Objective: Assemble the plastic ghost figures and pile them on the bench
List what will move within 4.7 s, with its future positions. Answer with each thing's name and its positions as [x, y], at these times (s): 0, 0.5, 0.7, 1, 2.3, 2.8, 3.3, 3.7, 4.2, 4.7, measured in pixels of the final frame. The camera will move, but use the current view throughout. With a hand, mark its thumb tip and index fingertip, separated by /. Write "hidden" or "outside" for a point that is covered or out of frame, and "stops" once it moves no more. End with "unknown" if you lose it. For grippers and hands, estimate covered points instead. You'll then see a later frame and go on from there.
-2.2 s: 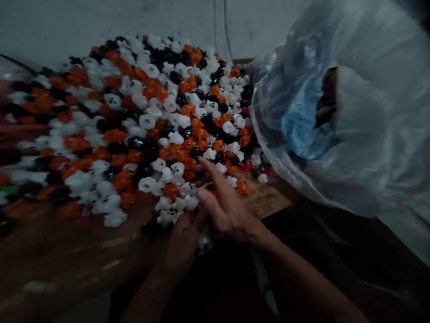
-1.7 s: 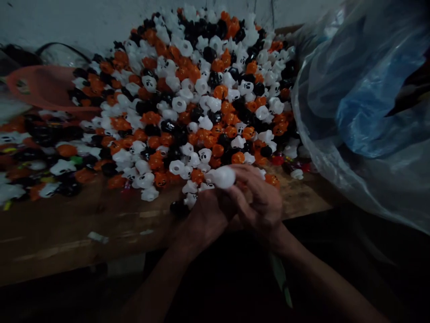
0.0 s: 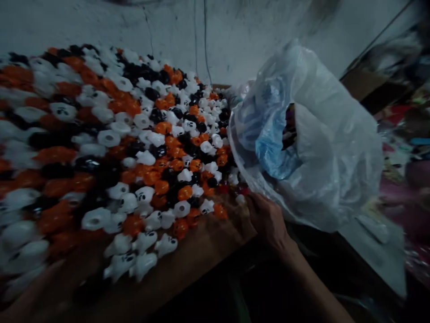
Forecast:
white ghost figure: hidden hidden [9, 275] [65, 267] hidden hidden hidden hidden hidden hidden
red round base with stem: [246, 191] [204, 214] [176, 229] [100, 271] hidden hidden outside [41, 306] outside outside
orange pumpkin figure: outside outside outside outside outside outside outside outside [24, 310] [45, 310]
right hand: [247, 199]/[243, 198] [235, 185]/[237, 192] unknown

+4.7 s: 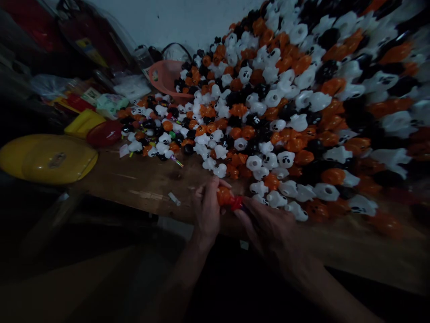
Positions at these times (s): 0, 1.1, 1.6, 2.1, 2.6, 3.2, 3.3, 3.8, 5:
red round base with stem: [236, 203] [232, 205] [234, 199] [247, 203] [256, 202] [258, 205] [260, 204] [262, 207] [251, 210]
orange pumpkin figure: [224, 196] [227, 196] [228, 192] [235, 193] [235, 197] [233, 200] [227, 199] [235, 215] [228, 198]
left hand: [217, 178]/[227, 189] [220, 187]/[230, 196] [212, 184]/[228, 188] [233, 175]/[240, 188] [235, 179]/[242, 191] [244, 186]/[247, 201] [251, 195]/[248, 203] [257, 213]/[264, 205] [227, 175]/[233, 189]
right hand: [242, 216]/[239, 207] [240, 217]/[240, 219] [237, 204]/[239, 221] [258, 214]/[252, 206] [263, 213]/[258, 205] [265, 214]/[257, 207] [269, 212]/[259, 207] [266, 214]/[258, 211] [262, 219]/[258, 201]

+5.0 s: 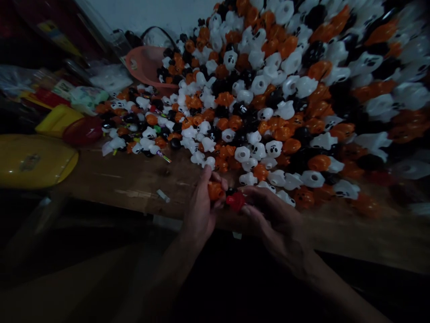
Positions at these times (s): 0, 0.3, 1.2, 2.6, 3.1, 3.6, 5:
red round base with stem: [236, 202] [235, 198] [239, 203] hidden [227, 205] [243, 193] [260, 206]
orange pumpkin figure: [216, 191] [222, 192] [232, 198] hidden hidden [207, 201] [232, 209]
black plastic figure: hidden hidden hidden [172, 127] [170, 147] [223, 193] [250, 204]
left hand: [211, 168]/[218, 182] [222, 172]/[226, 184] [227, 179]/[237, 193] [176, 149]/[174, 138] [176, 156]/[167, 140] [229, 204]/[235, 178] [256, 213]/[253, 201]
right hand: [247, 210]/[242, 192] [244, 208]/[240, 194] [249, 218]/[240, 219] unknown

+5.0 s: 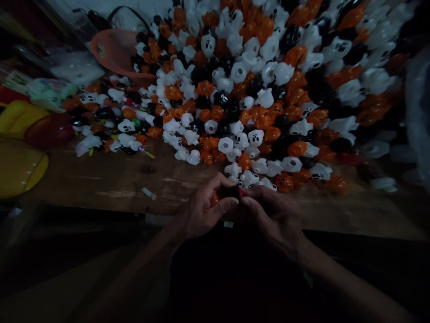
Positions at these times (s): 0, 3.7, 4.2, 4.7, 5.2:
orange pumpkin figure: [214, 198] [244, 181] [239, 181] [251, 190] [249, 234]
red round base with stem: hidden hidden hidden [305, 208] [260, 222]
left hand: [236, 200]/[234, 189] [269, 184]/[259, 181] [239, 165]/[252, 170] [263, 162]/[274, 166] [253, 204]/[264, 217]

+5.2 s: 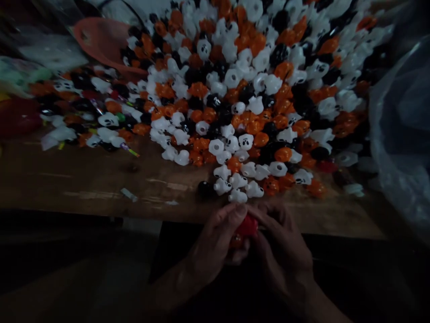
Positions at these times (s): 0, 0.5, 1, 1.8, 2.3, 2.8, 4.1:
orange pumpkin figure: [236, 239] [206, 204] [197, 201] [205, 213] [204, 208] [209, 210] [217, 183]
red round base with stem: [247, 226] [242, 212] [209, 215] [212, 219] [209, 215] [215, 217] [225, 188]
left hand: [240, 208]/[251, 222] [204, 181]/[216, 188] [191, 182]/[196, 193] [187, 194]/[208, 207] [197, 188]/[212, 203] [197, 192]/[215, 204] [215, 160]/[221, 179]
right hand: [254, 232]/[246, 209] [253, 223]/[243, 210] [215, 227]/[210, 216] [214, 230]/[216, 234] [215, 225]/[215, 220] [220, 229]/[217, 229] [236, 201]/[230, 186]

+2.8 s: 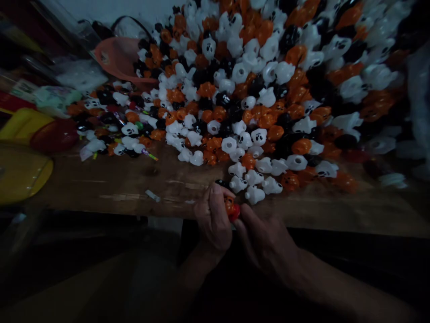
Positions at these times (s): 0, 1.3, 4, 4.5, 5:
orange pumpkin figure: [228, 205] [235, 178] hidden hidden hidden
red round base with stem: [234, 212] [243, 183] hidden hidden hidden
orange pumpkin figure: hidden hidden hidden [205, 157] [224, 158]
left hand: [216, 188]/[234, 199] [231, 156]/[239, 174] unknown
right hand: [241, 224]/[238, 224] [255, 196]/[248, 181] unknown

